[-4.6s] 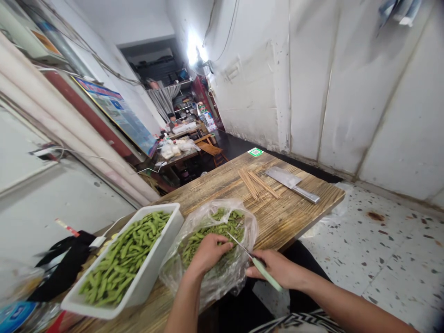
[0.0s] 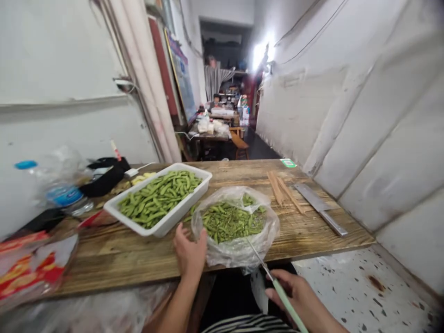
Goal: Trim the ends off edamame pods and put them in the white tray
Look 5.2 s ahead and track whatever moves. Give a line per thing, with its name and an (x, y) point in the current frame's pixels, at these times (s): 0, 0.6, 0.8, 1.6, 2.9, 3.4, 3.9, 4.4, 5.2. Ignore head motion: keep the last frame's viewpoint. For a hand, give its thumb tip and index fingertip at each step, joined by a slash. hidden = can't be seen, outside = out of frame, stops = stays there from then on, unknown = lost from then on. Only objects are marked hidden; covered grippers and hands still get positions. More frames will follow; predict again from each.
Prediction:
green-handled scissors: (275, 283) (284, 270) (290, 272) (283, 277) (272, 268) (275, 256) (282, 246) (274, 268) (275, 264)
clear plastic bag of edamame: (234, 225) (251, 215) (247, 214) hidden (234, 223) (234, 223) (240, 210) (242, 215) (245, 214)
left hand: (201, 228)/(183, 223) (230, 188)/(233, 188) (216, 195)/(213, 190) unknown
right hand: (263, 294)/(264, 290) (274, 272)/(270, 273) (281, 275)/(276, 277) (273, 282)/(271, 281) (266, 275)/(263, 248) (267, 253)/(264, 262) (273, 244)/(267, 239) (267, 266)/(260, 256) (269, 277)/(265, 269)

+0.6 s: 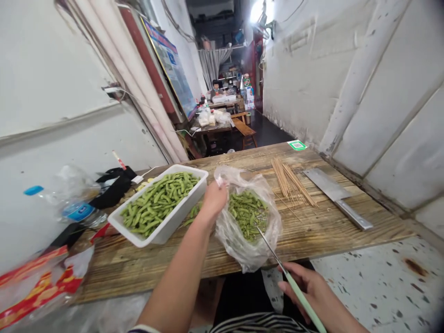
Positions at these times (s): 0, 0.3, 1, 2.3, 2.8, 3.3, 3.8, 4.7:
green-handled scissors: (288, 276) (295, 280) (285, 287) (272, 276) (277, 261) (285, 248) (277, 274) (274, 273)
clear plastic bag of edamame: (246, 216) (239, 218) hidden (231, 224) (230, 226) (235, 211) (236, 216) (237, 218)
left hand: (223, 187)/(228, 185) (207, 198)/(205, 191) unknown
right hand: (275, 281)/(274, 277) (282, 286)/(279, 282) (272, 294)/(273, 290) (264, 286)/(262, 252) (266, 259)/(265, 265) (274, 248)/(270, 239) (266, 274)/(263, 257) (264, 292)/(265, 277)

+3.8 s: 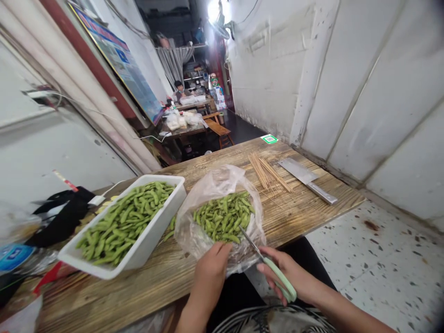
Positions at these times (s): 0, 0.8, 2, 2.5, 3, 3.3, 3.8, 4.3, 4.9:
green-handled scissors: (267, 263) (264, 262) (263, 249) (262, 257) (258, 254) (273, 245) (274, 249) (270, 250) (267, 253)
second handful of edamame pods: hidden (228, 239) (216, 228) (223, 231) (223, 231) (229, 229) (237, 225) (238, 229) (233, 225)
left hand: (225, 254)/(236, 244) (238, 237)/(236, 236) (219, 227)/(218, 229) (225, 228)/(220, 230) (224, 226)/(220, 230) (228, 218)/(228, 214) (245, 223)/(245, 223) (245, 228)/(247, 224) (235, 221)/(231, 222)
right hand: (257, 266)/(253, 251) (257, 284)/(256, 269) (255, 256)/(255, 256) (255, 271)/(250, 265) (249, 262)/(252, 262) (264, 247)/(263, 249) (265, 255)/(263, 251) (258, 258)/(263, 259) (259, 257)/(254, 257)

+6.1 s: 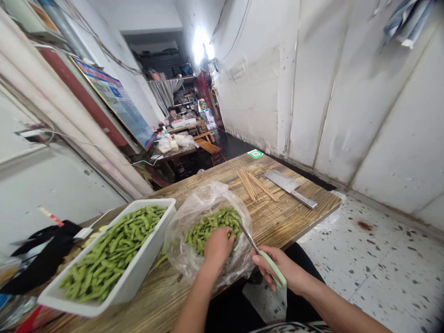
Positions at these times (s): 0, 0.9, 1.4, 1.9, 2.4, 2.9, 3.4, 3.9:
green-handled scissors: (262, 255) (257, 256) (255, 259) (253, 256) (254, 260) (256, 259) (256, 262) (252, 258)
second handful of edamame pods: (218, 246) (226, 238) (217, 237) (209, 241) (76, 240) hidden hidden hidden
third handful of edamame pods: hidden hidden hidden hidden hidden hidden (215, 234) (222, 242)
left hand: (233, 236)/(233, 235) (237, 236)/(232, 241) (227, 227)/(221, 237) (219, 230)/(212, 243) (82, 237)/(81, 230) (159, 228)/(154, 217) (220, 234)/(221, 235) (233, 240)/(229, 240)
right hand: (251, 256)/(253, 262) (246, 259)/(252, 265) (245, 263)/(244, 266) (242, 260)/(248, 266) (243, 266)/(246, 269) (246, 265)/(248, 266) (247, 267)/(249, 270) (243, 264)/(248, 270)

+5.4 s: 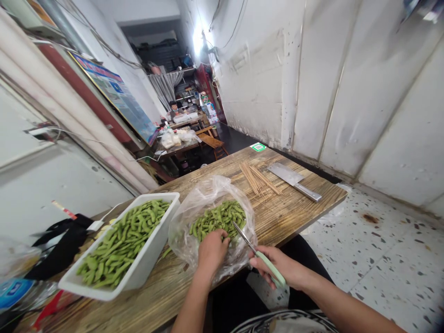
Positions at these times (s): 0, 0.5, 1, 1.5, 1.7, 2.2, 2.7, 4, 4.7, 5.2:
third handful of edamame pods: (225, 239) (224, 240) (219, 234) (224, 238) (224, 238) (210, 239) (219, 235) (222, 236) (209, 231) (225, 236)
left hand: (227, 239)/(229, 239) (234, 236)/(235, 241) (230, 229)/(228, 229) (234, 232)/(234, 237) (234, 230)/(235, 242) (215, 224)/(215, 231) (222, 231)/(224, 228) (230, 233)/(230, 235) (218, 223)/(215, 225) (227, 228)/(224, 234)
right hand: (250, 260)/(253, 263) (247, 267)/(253, 269) (246, 261)/(249, 260) (247, 269)/(247, 263) (247, 271)/(247, 263) (251, 256)/(252, 256) (251, 262)/(255, 263) (244, 264)/(253, 264) (246, 256)/(246, 258) (245, 254)/(246, 258)

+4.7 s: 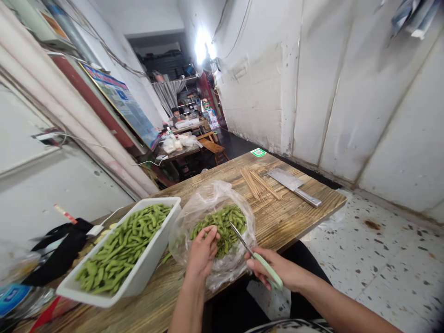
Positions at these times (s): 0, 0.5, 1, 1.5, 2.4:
third handful of edamame pods: (210, 236) (226, 241) (220, 247) (212, 238) (224, 234)
left hand: (219, 228)/(216, 230) (228, 233)/(225, 239) (225, 235)/(222, 241) (217, 216)/(214, 222) (233, 232)/(232, 233)

